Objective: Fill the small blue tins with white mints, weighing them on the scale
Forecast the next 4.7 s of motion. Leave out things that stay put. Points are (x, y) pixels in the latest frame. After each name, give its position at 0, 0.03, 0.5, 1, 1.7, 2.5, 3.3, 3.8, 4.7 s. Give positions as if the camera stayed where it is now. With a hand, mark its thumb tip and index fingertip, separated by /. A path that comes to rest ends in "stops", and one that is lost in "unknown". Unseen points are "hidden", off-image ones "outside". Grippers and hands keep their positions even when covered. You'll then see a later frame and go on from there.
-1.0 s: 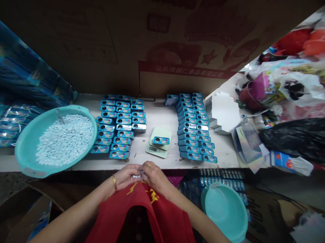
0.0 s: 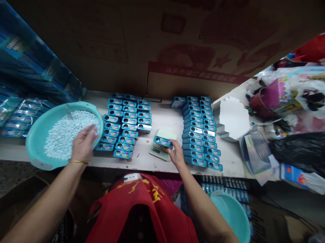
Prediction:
small blue tin: (162, 142) (162, 142) (152, 145) (168, 140) (169, 142) (167, 142) (151, 141) (145, 134) (145, 134)
small blue tin: (178, 101) (178, 101) (178, 101) (178, 101) (178, 101) (178, 101) (178, 101) (176, 102) (166, 142)
handful of white mints: hidden hidden hidden (140, 150) (145, 175) (139, 174) (121, 172) (115, 170) (136, 162)
left hand: (96, 132)/(98, 127) (105, 133)/(108, 130) (146, 139)/(150, 140) (143, 145)/(146, 143) (150, 176)/(155, 169) (144, 172)/(149, 166) (126, 167)/(129, 163) (121, 163)/(123, 160) (138, 155)/(143, 155)
right hand: (168, 148)/(168, 140) (168, 148)/(167, 140) (153, 155)/(143, 149) (170, 146)/(172, 139) (149, 173)/(144, 172) (173, 143)/(170, 140) (153, 144)/(150, 136) (174, 106)/(175, 98) (159, 151)/(157, 143)

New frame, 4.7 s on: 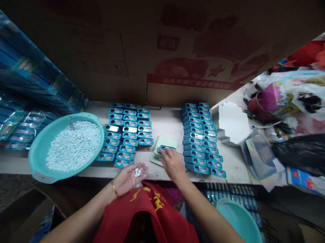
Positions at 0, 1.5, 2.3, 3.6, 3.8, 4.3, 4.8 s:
small blue tin: (167, 150) (167, 150) (155, 160) (170, 149) (170, 149) (170, 149) (165, 149)
handful of white mints: (138, 173) (138, 171) hidden (145, 183) (143, 185) (142, 185) (141, 161)
left hand: (139, 165)/(144, 165) (140, 166)/(143, 166) (150, 151)/(153, 152) (149, 179)/(153, 175) (148, 183)/(153, 178) (147, 183)/(153, 177) (144, 154)/(148, 154)
right hand: (159, 160)/(157, 151) (173, 155)/(176, 145) (154, 172)/(145, 166) (153, 183)/(148, 175) (151, 185)/(145, 180) (152, 187)/(146, 182) (171, 155)/(169, 147)

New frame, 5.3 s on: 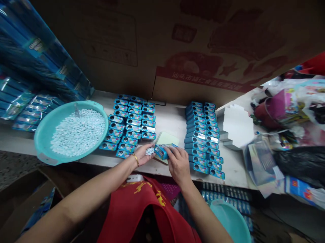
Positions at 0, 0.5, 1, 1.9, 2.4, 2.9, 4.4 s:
small blue tin: (165, 151) (172, 145) (171, 145) (169, 145) (147, 141) stops
small blue tin: (200, 169) (200, 169) (200, 169) (200, 169) (200, 169) (193, 166) (171, 147)
handful of white mints: (150, 151) (149, 150) (138, 167) (131, 170) (127, 167) (131, 165) (139, 175)
left hand: (154, 144)/(155, 144) (152, 144)/(155, 145) (143, 163)/(145, 159) (135, 165)/(137, 161) (130, 163)/(133, 158) (137, 161)/(139, 158) (144, 172)/(149, 168)
right hand: (169, 156)/(165, 147) (174, 151)/(177, 144) (181, 163)/(183, 155) (172, 151)/(172, 142) (157, 148)/(156, 141) (196, 171)/(194, 169) (149, 175)/(145, 173)

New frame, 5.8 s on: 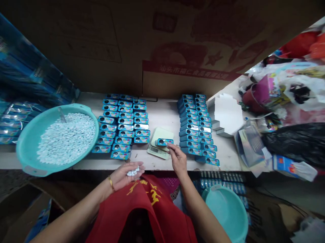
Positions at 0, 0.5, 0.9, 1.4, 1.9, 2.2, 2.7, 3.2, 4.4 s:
handful of white mints: (133, 172) (133, 173) (135, 171) (135, 171) (140, 166) (140, 164) (136, 169) (136, 172) (151, 150)
left hand: (138, 167)/(142, 164) (137, 168)/(141, 164) (138, 162)/(142, 163) (141, 164)/(142, 165) (143, 159)/(147, 159) (146, 156)/(147, 157) (141, 164)/(144, 161) (142, 166)/(145, 164) (156, 141)/(158, 143)
right hand: (171, 150)/(168, 146) (168, 147)/(164, 140) (140, 173)/(137, 169) (142, 174)/(138, 171) (148, 161)/(145, 159) (146, 164)/(141, 164) (158, 171)/(152, 168) (172, 151)/(174, 142) (164, 145)/(162, 141)

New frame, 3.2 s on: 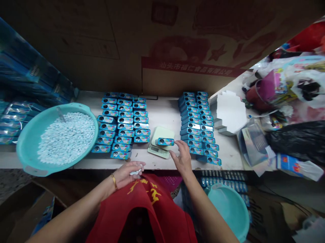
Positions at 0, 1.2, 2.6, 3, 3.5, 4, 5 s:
small blue tin: (166, 142) (164, 142) (144, 151) (139, 146) stops
small blue tin: (195, 151) (195, 151) (195, 151) (189, 149) hidden hidden (164, 140)
handful of white mints: (136, 172) (150, 150) (114, 172) (113, 171) (104, 177) (94, 184) (122, 182)
left hand: (142, 167)/(145, 164) (156, 141)/(158, 143) (121, 164)/(125, 160) (121, 164)/(124, 160) (67, 146)/(76, 136) (95, 165)/(101, 159) (127, 176)/(130, 169)
right hand: (172, 151)/(174, 141) (164, 145)/(162, 141) (149, 154)/(147, 145) (180, 150)/(180, 144) unknown

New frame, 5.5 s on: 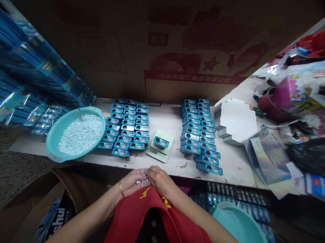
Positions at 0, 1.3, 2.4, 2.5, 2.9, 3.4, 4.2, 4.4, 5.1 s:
handful of white mints: (142, 181) hidden (146, 145) (146, 145) (135, 157) (137, 173) (137, 170) (137, 168) (134, 169)
left hand: (148, 179)/(153, 171) (108, 139)/(116, 138) (148, 137)/(151, 138) (147, 137)/(150, 138) (138, 151)/(141, 149) (142, 163)/(146, 165) (143, 164)/(144, 165) (141, 162)/(146, 163) (136, 160)/(141, 161)
right hand: (149, 177)/(145, 176) (159, 147)/(162, 140) (167, 151)/(165, 143) (168, 150)/(170, 142) (166, 148)/(170, 140) (143, 175)/(139, 171) (144, 172)/(141, 170) (156, 152)/(155, 151) (157, 145)/(157, 142)

